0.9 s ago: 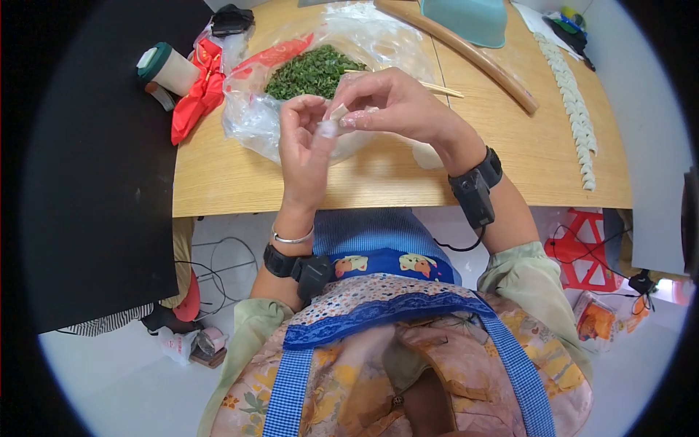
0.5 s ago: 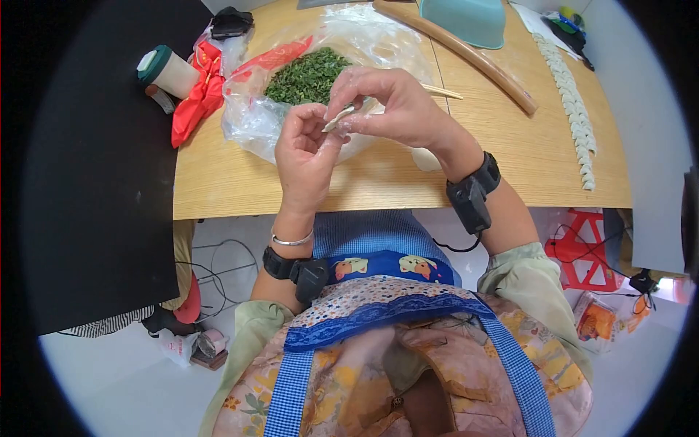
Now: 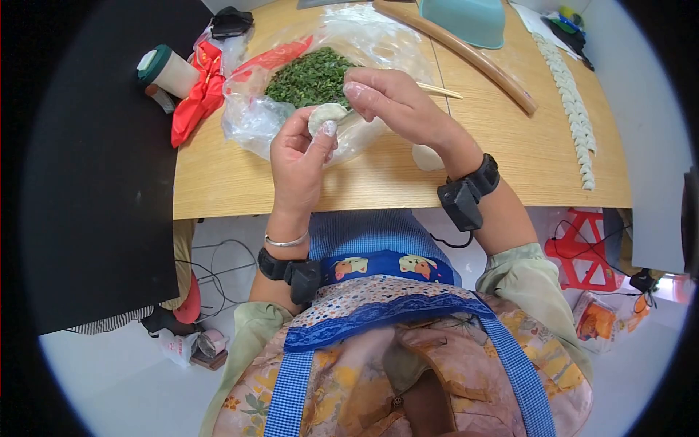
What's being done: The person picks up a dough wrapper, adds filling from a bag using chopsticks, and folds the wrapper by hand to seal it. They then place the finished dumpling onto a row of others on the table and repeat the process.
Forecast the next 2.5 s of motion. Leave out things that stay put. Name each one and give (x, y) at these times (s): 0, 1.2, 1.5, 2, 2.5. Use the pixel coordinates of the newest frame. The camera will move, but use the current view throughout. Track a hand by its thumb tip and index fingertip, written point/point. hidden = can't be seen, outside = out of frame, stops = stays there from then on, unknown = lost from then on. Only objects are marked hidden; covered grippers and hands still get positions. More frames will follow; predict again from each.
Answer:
white dumpling: (328, 118) (325, 122) (324, 124) (338, 125) (346, 137)
left hand: (331, 125)/(330, 111) (326, 124)/(322, 108) (333, 128)/(331, 113) (332, 121)/(341, 113) (339, 126)/(352, 122)
right hand: (345, 97)/(358, 106) (339, 110)/(353, 115) (334, 118)/(346, 119) (338, 108)/(352, 116) (339, 105)/(356, 124)

